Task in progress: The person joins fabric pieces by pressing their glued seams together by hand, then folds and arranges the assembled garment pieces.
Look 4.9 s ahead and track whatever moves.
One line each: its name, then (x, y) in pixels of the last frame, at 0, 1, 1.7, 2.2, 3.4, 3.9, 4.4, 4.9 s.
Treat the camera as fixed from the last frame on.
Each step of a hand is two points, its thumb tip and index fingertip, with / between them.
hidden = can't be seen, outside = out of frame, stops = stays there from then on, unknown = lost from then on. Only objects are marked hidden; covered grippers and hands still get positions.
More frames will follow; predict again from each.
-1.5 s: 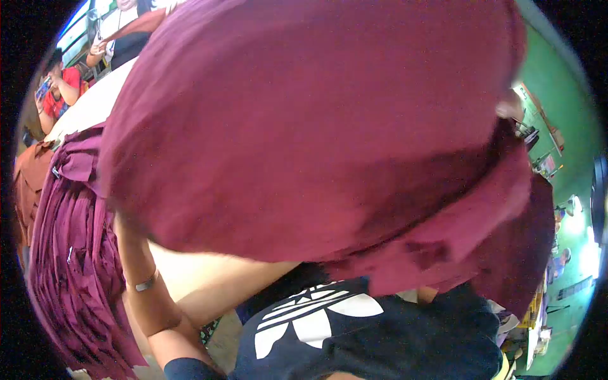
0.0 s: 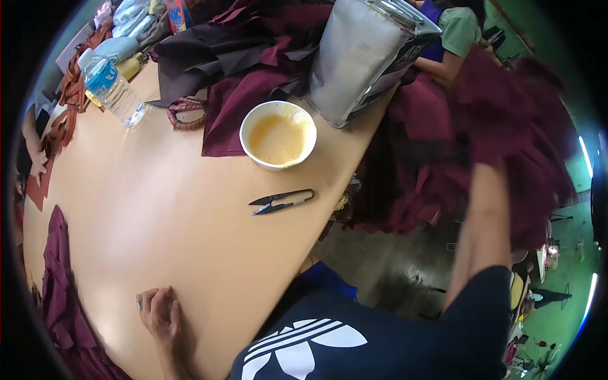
maroon fabric bundle: (513, 138) (401, 156) outside stops
maroon zippered fabric stack: (65, 304) (65, 304) (65, 304) hidden hidden hidden outside hidden
right hand: (465, 127)/(468, 107) (390, 122)/(389, 103) (419, 133)/(419, 115) (185, 320)/(172, 322) outside (99, 372)/(95, 375) outside outside

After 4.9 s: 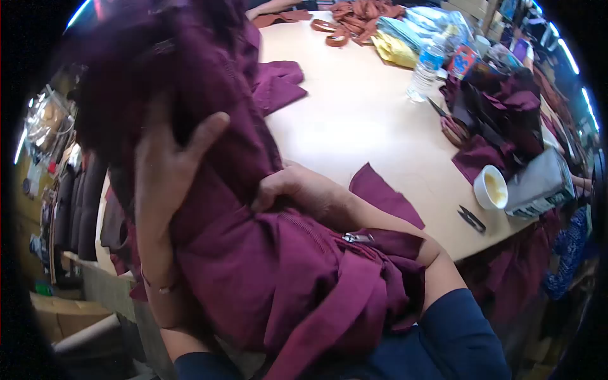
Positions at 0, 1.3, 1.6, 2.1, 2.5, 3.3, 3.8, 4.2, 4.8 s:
maroon zippered fabric stack: (242, 190) (517, 365) (515, 367) (564, 257) (543, 233) (522, 251) stops
maroon and gray fabric bundle: (275, 85) (275, 85) (275, 85) (275, 85) (275, 85) (275, 85) (275, 85) (275, 85) (181, 138)
left hand: (214, 122)/(165, 95) (492, 253)/(513, 223) (492, 211)/(509, 175) (481, 193)/(499, 163) (476, 194)/(495, 165) (477, 194)/(496, 166) (474, 201)/(497, 171) (420, 154)/(428, 114) (178, 158)/(170, 149)

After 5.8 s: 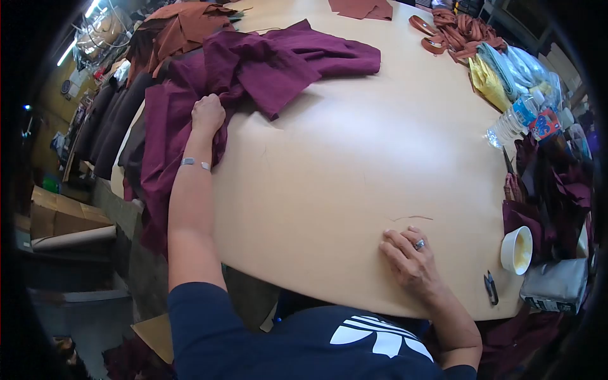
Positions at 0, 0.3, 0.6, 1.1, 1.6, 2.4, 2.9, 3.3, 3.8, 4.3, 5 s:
maroon and gray fabric bundle: (233, 85) (258, 107) (278, 135) (342, 174) (411, 232) (415, 238) (419, 238) (415, 230) (429, 252) (492, 279) outside
left hand: (218, 106)/(213, 104) (269, 109)/(255, 110) (244, 114)/(223, 93) (344, 178)/(349, 156) (361, 100)/(365, 80) (380, 218)/(383, 176) (413, 264)/(424, 230) (419, 271)/(442, 241) (394, 250)/(408, 193) (413, 184)/(421, 149) (450, 231)/(466, 217)
right hand: (392, 257)/(387, 244) (330, 179)/(324, 172) (323, 109)/(308, 121) (383, 173)/(377, 166) (451, 242)/(439, 230) (460, 227)/(440, 219) (446, 244)/(434, 219) (449, 234)/(433, 215) (458, 236)/(455, 211) unknown

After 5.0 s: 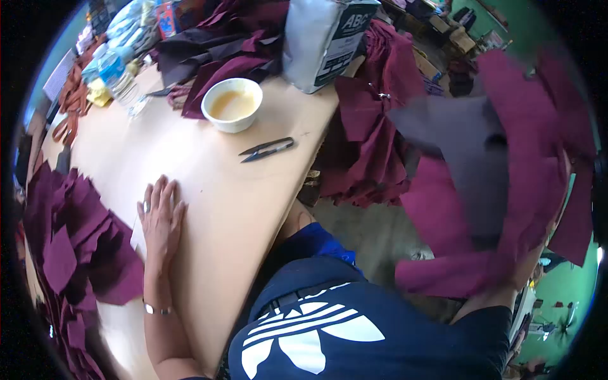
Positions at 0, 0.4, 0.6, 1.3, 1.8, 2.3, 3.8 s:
maroon and gray fabric bundle: (499, 176) (506, 149) (452, 64) (400, 105) (384, 98) (377, 100) (387, 102)
right hand: (523, 149)/(519, 148) (515, 94)/(516, 95) (413, 52)/(417, 50) (385, 83)/(389, 65) (363, 57)/(376, 46) (367, 62)/(370, 59) (350, 95)/(351, 80)

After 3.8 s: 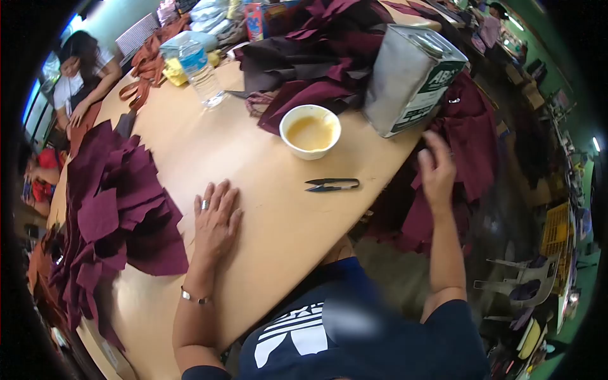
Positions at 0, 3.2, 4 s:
right hand: (422, 153)/(427, 138) (345, 228)/(337, 215) (379, 269)/(356, 250)

